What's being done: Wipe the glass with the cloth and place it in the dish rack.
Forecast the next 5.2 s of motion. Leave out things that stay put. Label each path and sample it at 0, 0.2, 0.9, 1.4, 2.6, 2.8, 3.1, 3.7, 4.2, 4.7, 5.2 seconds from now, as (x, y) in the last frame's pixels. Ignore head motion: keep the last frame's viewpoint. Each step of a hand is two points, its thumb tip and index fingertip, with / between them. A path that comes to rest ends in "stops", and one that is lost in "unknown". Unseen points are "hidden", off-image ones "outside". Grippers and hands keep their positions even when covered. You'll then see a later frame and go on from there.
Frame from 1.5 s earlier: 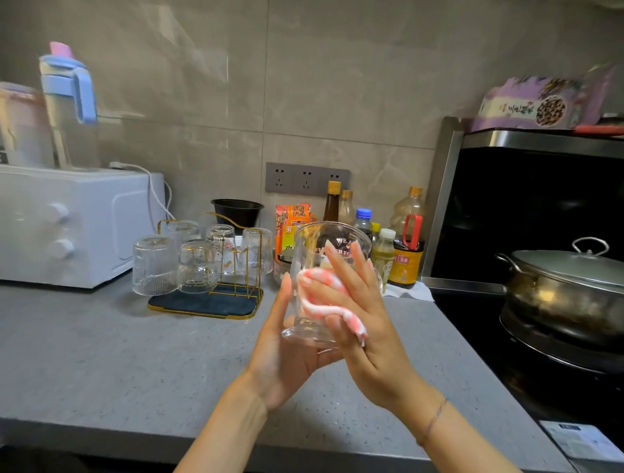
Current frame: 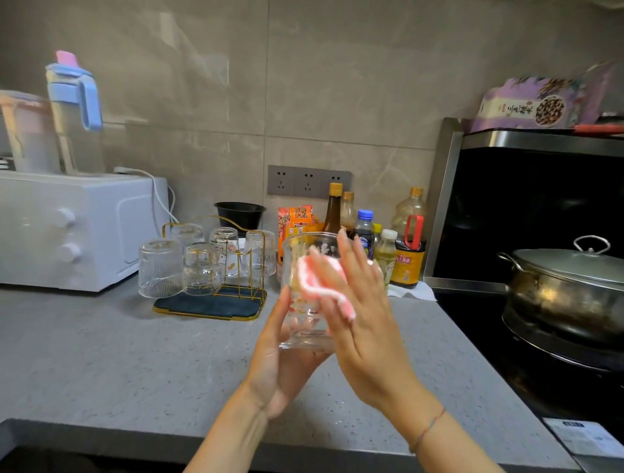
clear printed glass mug: (314, 291) (327, 302) (329, 328) (333, 327) (332, 331) (337, 339) (337, 335) (343, 333) (339, 329) (347, 341) (339, 336)
pink and white striped cloth: (324, 283) (351, 244) (354, 304) (354, 318) (331, 343) (331, 346) (342, 336) (348, 338) (360, 324) (354, 343) (349, 340)
left hand: (297, 288)/(337, 293) (310, 300)/(341, 297) (315, 326)/(345, 323) (303, 300)/(338, 319) (279, 287)/(308, 302) (284, 298)/(305, 305) (284, 292)/(303, 300) (306, 297)/(312, 281) (289, 294)/(305, 300) (313, 316)/(314, 290) (290, 298)/(299, 294)
right hand: (322, 291)/(309, 245) (350, 244)/(343, 205) (334, 284)/(342, 307) (334, 347)/(337, 334) (319, 369)/(307, 338) (321, 379)/(298, 345) (328, 360)/(319, 324) (335, 343)/(319, 323) (331, 358)/(334, 326) (338, 351)/(324, 322) (330, 376)/(320, 330)

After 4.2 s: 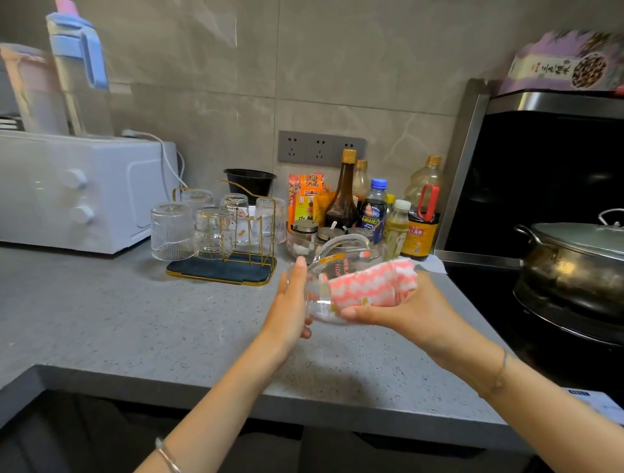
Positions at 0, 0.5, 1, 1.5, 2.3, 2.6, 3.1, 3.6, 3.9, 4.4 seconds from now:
clear printed glass mug: (351, 292) (360, 301) (351, 298) (357, 306) (357, 299) (354, 296) (367, 307) (355, 309) (350, 309) (361, 293)
pink and white striped cloth: (373, 286) (368, 303) (361, 301) (363, 311) (367, 307) (372, 298) (375, 317) (363, 318) (354, 325) (382, 288)
left hand: (302, 256)/(317, 264) (327, 275)/(328, 251) (303, 259)/(310, 257) (321, 274)/(326, 254) (327, 276)/(320, 247) (305, 250)/(333, 277) (325, 292)/(327, 255) (313, 254)/(320, 279) (296, 266)/(314, 265) (320, 276)/(317, 265)
right hand: (343, 317)/(347, 286) (352, 310)/(337, 282) (342, 334)/(332, 291) (385, 312)/(335, 290) (355, 297)/(334, 291) (346, 315)/(337, 295) (379, 328)/(338, 285) (346, 340)/(333, 309) (343, 345)/(309, 307) (373, 317)/(354, 274)

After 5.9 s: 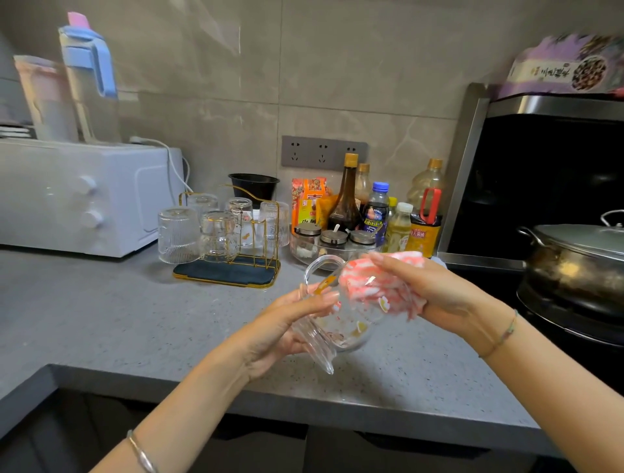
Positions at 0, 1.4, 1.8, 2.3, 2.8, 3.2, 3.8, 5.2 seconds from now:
clear printed glass mug: (343, 314) (309, 256) (313, 257) (318, 260) (313, 280) (333, 285) (338, 285) (365, 264)
pink and white striped cloth: (383, 282) (313, 260) (318, 273) (320, 255) (388, 263) (382, 248) (379, 266) (391, 234)
left hand: (338, 304)/(339, 290) (307, 223)/(351, 242) (314, 225)/(350, 262) (332, 233)/(355, 256) (317, 269)/(330, 282) (335, 283)/(348, 273) (331, 280)/(357, 292) (408, 298)/(361, 238)
right hand: (370, 260)/(353, 269) (311, 285)/(301, 248) (317, 295)/(305, 259) (327, 273)/(312, 238) (386, 214)/(399, 250) (371, 203)/(354, 233) (356, 220)/(374, 257) (371, 198)/(385, 237)

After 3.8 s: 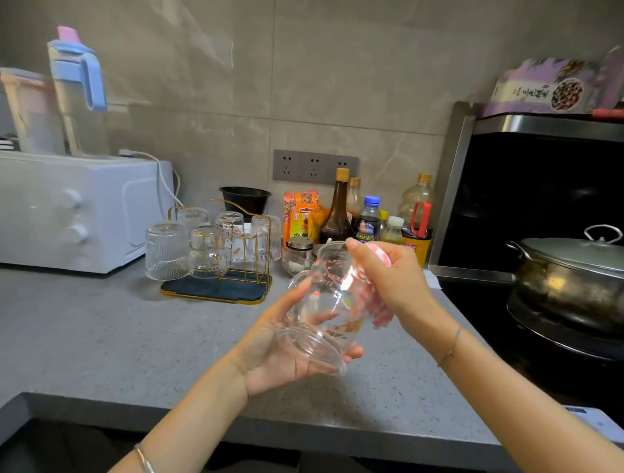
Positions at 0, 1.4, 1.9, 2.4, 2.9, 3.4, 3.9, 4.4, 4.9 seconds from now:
clear printed glass mug: (331, 304) (359, 284) (344, 308) (345, 289) (337, 300) (330, 304) (334, 300) (308, 303) (249, 308)
pink and white striped cloth: (372, 285) (383, 254) (371, 278) (378, 263) (359, 265) (365, 272) (358, 276) (353, 258) (329, 354)
left hand: (324, 302)/(350, 311) (403, 320)/(354, 257) (344, 320)/(359, 296) (307, 254)/(368, 290) (309, 254)/(350, 266) (316, 286)/(354, 319) (362, 331)/(332, 270) (303, 306)/(329, 315) (243, 289)/(273, 312)
right hand: (348, 239)/(367, 276) (363, 218)/(378, 256) (350, 223)/(341, 268) (369, 209)/(368, 256) (336, 224)/(344, 256) (351, 229)/(357, 273) (340, 233)/(339, 266) (357, 233)/(342, 241) (313, 334)/(315, 327)

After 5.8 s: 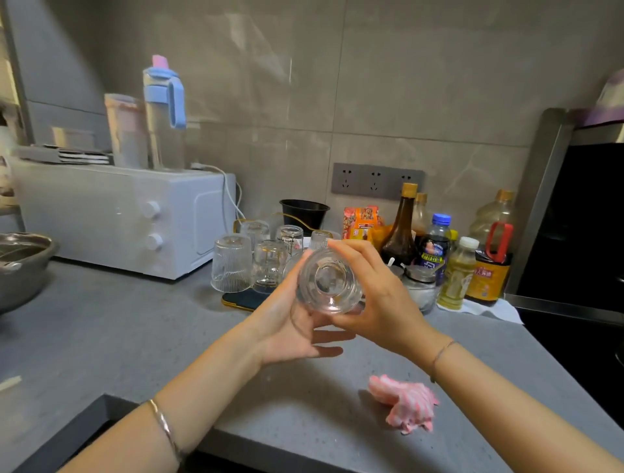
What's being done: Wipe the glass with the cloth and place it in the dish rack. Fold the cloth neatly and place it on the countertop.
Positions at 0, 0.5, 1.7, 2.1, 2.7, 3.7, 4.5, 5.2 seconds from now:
clear printed glass mug: (329, 283) (325, 244) (311, 280) stops
pink and white striped cloth: (404, 402) (404, 402) (404, 402) (404, 402) (399, 395) (421, 390) (417, 402) (385, 427)
left hand: (314, 253)/(354, 301) (285, 229)/(283, 218) (279, 244)/(277, 236) (276, 242)/(272, 230) (372, 349)/(362, 364) (414, 364)/(427, 371) (366, 334)/(380, 345) (389, 404)/(385, 369)
right hand: (318, 309)/(326, 238) (321, 241)/(333, 195) (301, 259)/(310, 233) (313, 262)/(322, 228) (406, 372)/(416, 390) (445, 351)/(453, 345) (507, 330)/(513, 327) (396, 402)/(399, 371)

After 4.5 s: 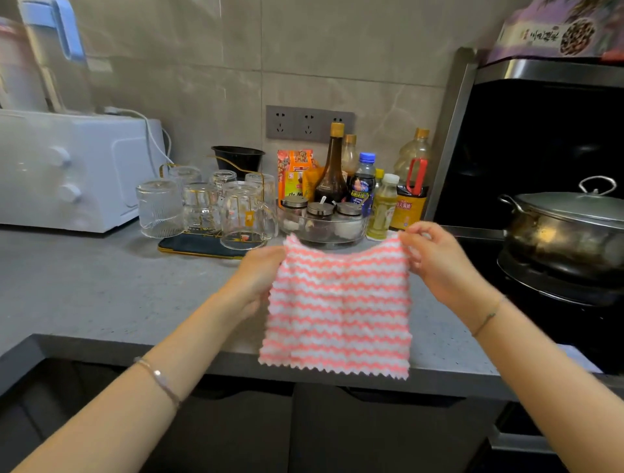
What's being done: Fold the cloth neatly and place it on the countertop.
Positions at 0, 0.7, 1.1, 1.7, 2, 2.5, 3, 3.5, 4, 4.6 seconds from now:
pink and white striped cloth: (339, 310) (310, 333) (229, 314) (123, 297) (111, 288) (128, 286) (213, 289) (318, 283) (339, 273) (365, 314)
left hand: (289, 254)/(301, 263) (314, 313)/(314, 288) (240, 298)/(246, 274) (146, 284)/(157, 265) (127, 273)/(139, 254) (142, 269)/(152, 251) (233, 279)/(242, 263) (318, 272)/(323, 258) (348, 262)/(345, 248) (373, 309)/(371, 285)
right hand: (400, 237)/(402, 232) (320, 311)/(325, 288) (243, 297)/(251, 276) (146, 283)/(160, 263) (125, 274)/(145, 257) (145, 271)/(159, 254) (246, 279)/(250, 263) (331, 274)/(334, 262) (354, 264)/(355, 253) (377, 310)/(378, 287)

